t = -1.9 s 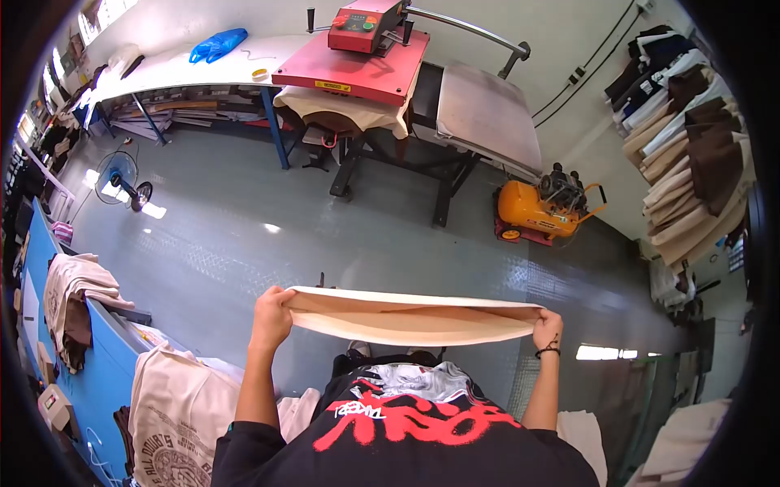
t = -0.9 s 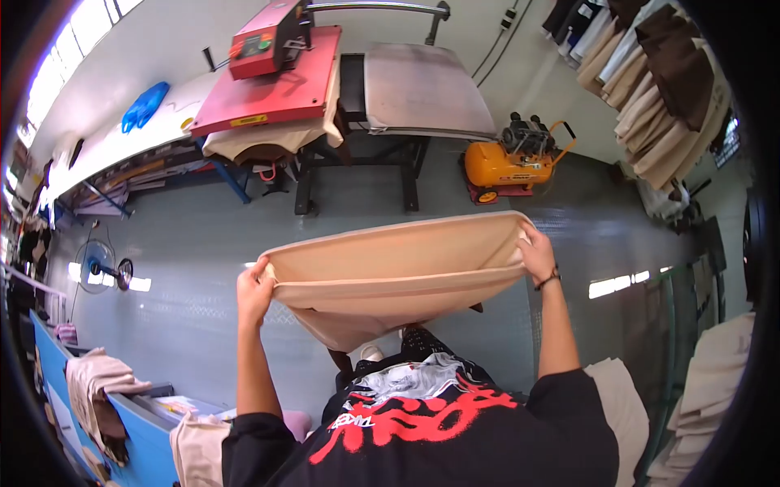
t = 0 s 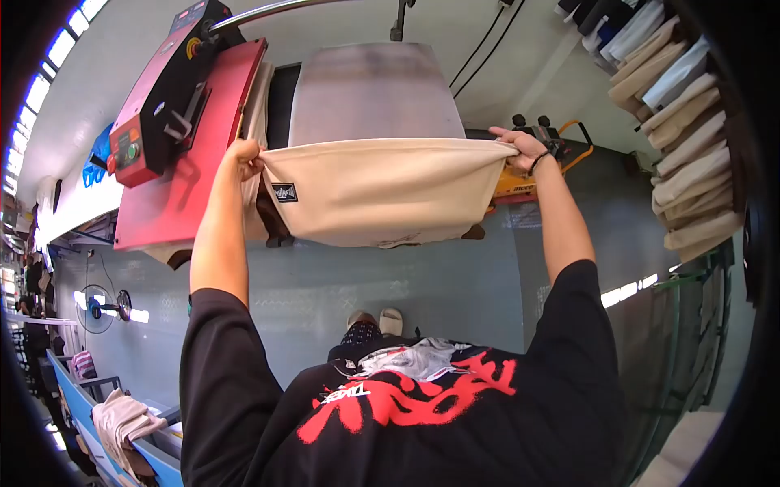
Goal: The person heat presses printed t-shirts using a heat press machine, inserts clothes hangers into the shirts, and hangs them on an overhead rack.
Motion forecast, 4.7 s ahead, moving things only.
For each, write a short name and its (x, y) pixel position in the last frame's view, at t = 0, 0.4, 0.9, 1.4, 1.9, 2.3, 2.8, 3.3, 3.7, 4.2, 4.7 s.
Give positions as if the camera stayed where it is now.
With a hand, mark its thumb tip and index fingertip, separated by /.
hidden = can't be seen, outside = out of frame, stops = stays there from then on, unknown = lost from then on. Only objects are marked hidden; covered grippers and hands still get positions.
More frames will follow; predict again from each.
beige printed t-shirt with brown sleeves: (380, 192) (395, 183) (386, 176) (382, 175) (380, 170) (387, 173) (377, 158) (378, 147) (300, 258) stops
red heat press head: (183, 140) (183, 140) (183, 140) (183, 140) (183, 140) (183, 140) (183, 140) (183, 140) (183, 140) (191, 135) (200, 127)
green clothes hanger: hidden hidden hidden hidden hidden hidden (401, 269) (398, 274) (275, 297) stops
left hand: (256, 151)/(264, 146) (294, 81)/(298, 74) (305, 51)/(305, 53) (313, 52)/(311, 52) (314, 41)/(309, 43) (319, 42)/(315, 37) (332, 205)/(323, 180) (321, 225)/(313, 199) (157, 266)/(162, 257) (93, 145)/(100, 140) (98, 129)/(104, 137)
right hand: (494, 144)/(483, 135) (482, 81)/(483, 78) (438, 55)/(436, 64) (438, 53)/(441, 56) (434, 43)/(437, 48) (436, 46)/(439, 45) (457, 195)/(467, 169) (466, 202)/(478, 177) (359, 310)/(355, 311) (356, 292)/(376, 272) (379, 308)/(370, 293)

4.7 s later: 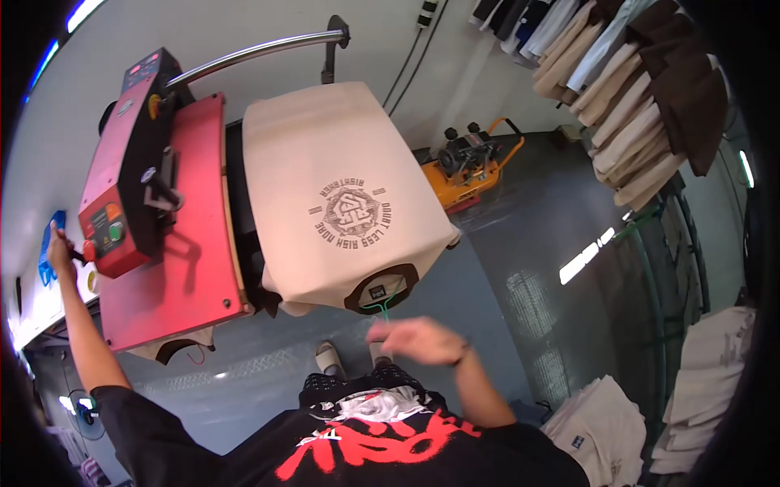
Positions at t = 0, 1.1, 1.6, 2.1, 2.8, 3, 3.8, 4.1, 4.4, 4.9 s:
beige printed t-shirt with brown sleeves: (207, 338) (207, 338) (207, 338) (207, 338) (88, 339) (98, 384) outside outside outside (697, 400)
red heat press head: (152, 207) (206, 205) (207, 195) (238, 173) (224, 173) stops
pink clothes hanger: (195, 353) (195, 353) (195, 353) (195, 353) (161, 423) (186, 455) (299, 420) (454, 349) (644, 107) hidden
left hand: (53, 220)/(61, 229) (69, 195)/(81, 216) (62, 197)/(81, 220) (124, 381)/(117, 372) (159, 467)/(140, 449) outside/(172, 485) outside outside unknown
right hand: (390, 343)/(374, 333) (180, 109)/(197, 143) (197, 103)/(221, 119) (269, 78)/(281, 101) (156, 443)/(140, 434) (177, 478)/(174, 472) outside outside outside/(616, 475) unknown

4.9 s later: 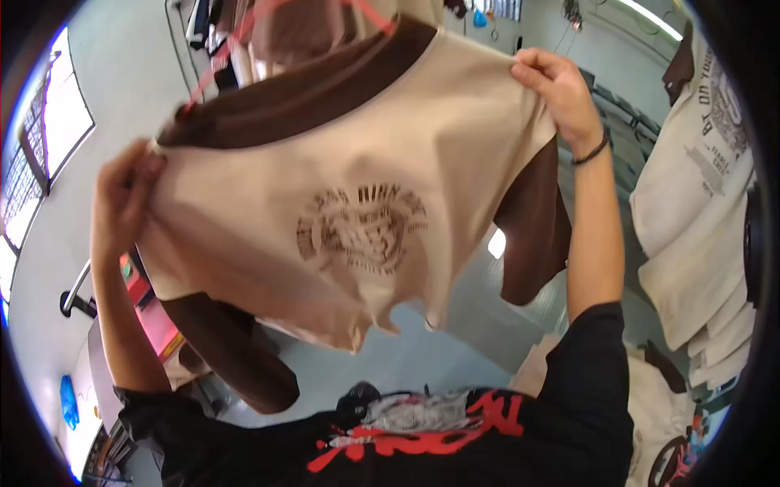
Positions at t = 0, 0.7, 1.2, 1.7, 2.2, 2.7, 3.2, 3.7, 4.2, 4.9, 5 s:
beige printed t-shirt with brown sleeves: (347, 207) (407, 116) (347, 30) (325, 31) (294, 61) (348, 55) (496, 65) (517, 61) (513, 65) (506, 50) (506, 46)
pink clothes hanger: (274, 6) outside outside hidden hidden hidden hidden hidden hidden hidden hidden
left hand: (155, 160)/(162, 152) outside outside outside (366, 8)/outside (452, 122)/(450, 112) (444, 219)/(439, 208) (447, 278)/(442, 275) (447, 300)/(446, 301) (419, 315)/(422, 315) (416, 320)/(417, 320)
right hand: (518, 66)/(509, 68) (517, 26)/(516, 31) (462, 42)/(471, 31) (439, 66)/(435, 61) (427, 117)/(427, 114) (432, 138)/(434, 116) (569, 101)/(552, 100) (603, 94)/(589, 90) (599, 94)/(586, 91) (598, 93)/(591, 95) (598, 94)/(590, 97)

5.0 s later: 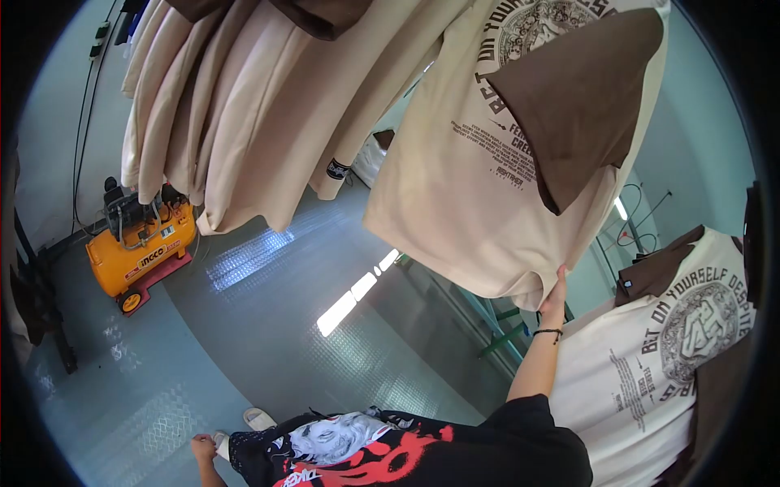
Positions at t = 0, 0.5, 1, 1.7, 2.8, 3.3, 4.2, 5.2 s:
beige printed t-shirt with brown sleeves: (512, 146) (499, 143) (338, 59) hidden hidden hidden hidden hidden
left hand: (208, 435)/(209, 436) (219, 469)/(220, 468) outside/(208, 486) outside unknown
right hand: (564, 263)/(546, 257) (489, 288)/(478, 275) (434, 31)/(437, 27) (216, 268)/(210, 254) unknown

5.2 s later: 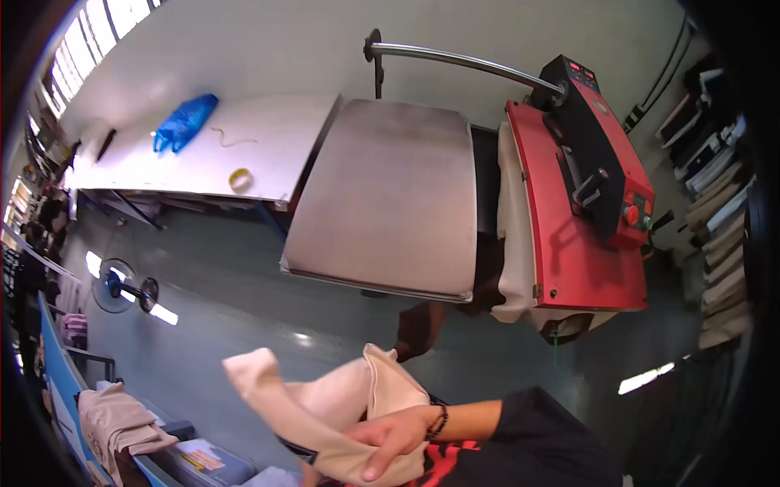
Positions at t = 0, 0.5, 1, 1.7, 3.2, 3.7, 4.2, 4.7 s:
beige printed t-shirt with brown sleeves: (347, 408) (289, 365) (297, 396) outside (286, 385) (350, 337) (374, 268) (389, 225)
left hand: (258, 414)/(251, 410) (211, 349)/(224, 345) (241, 395)/(245, 386) outside (199, 319)/(209, 314) (256, 280)/(272, 270) (261, 258)/(274, 237) (302, 161)/(306, 165)
right hand: (363, 474)/(316, 464) (248, 407)/(230, 388) (277, 425)/(285, 416) outside (390, 449)/(394, 438) (459, 334)/(469, 336) (479, 242)/(482, 245) (495, 153)/(500, 152)

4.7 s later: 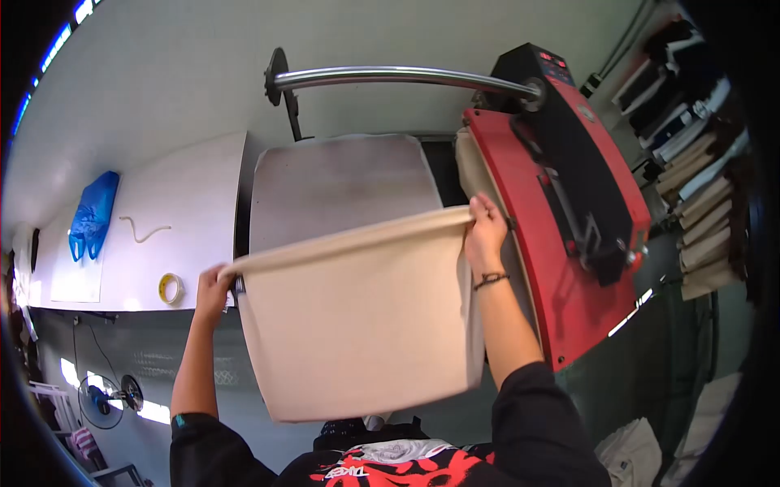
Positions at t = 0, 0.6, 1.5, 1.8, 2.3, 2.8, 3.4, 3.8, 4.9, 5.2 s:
beige printed t-shirt with brown sleeves: (363, 317) (347, 261) (347, 266) (352, 290) (360, 307) (353, 280) (356, 268) (352, 274) (354, 296) (354, 296)
red heat press head: (567, 213) (567, 213) (567, 213) (567, 213) (567, 213) (567, 213) (567, 213) (567, 213) (567, 213) (568, 195)
purple clothes hanger: hidden hidden hidden (364, 430) (381, 438) hidden hidden hidden hidden hidden
left hand: (233, 274)/(240, 275) (250, 136)/(249, 142) (255, 332)/(249, 314) (271, 383)/(264, 368) (275, 399)/(261, 382) (247, 271)/(237, 251) (268, 139)/(267, 142) (268, 135)/(263, 134) (386, 432)/(393, 408) (374, 435)/(387, 413)
right hand: (473, 200)/(477, 194) (410, 133)/(415, 133) (400, 279)/(404, 257) (439, 366)/(455, 334) (443, 376)/(464, 344) (439, 240)/(450, 217) (410, 130)/(423, 135) (405, 115)/(416, 117) (554, 305)/(583, 286) (616, 206)/(607, 205)

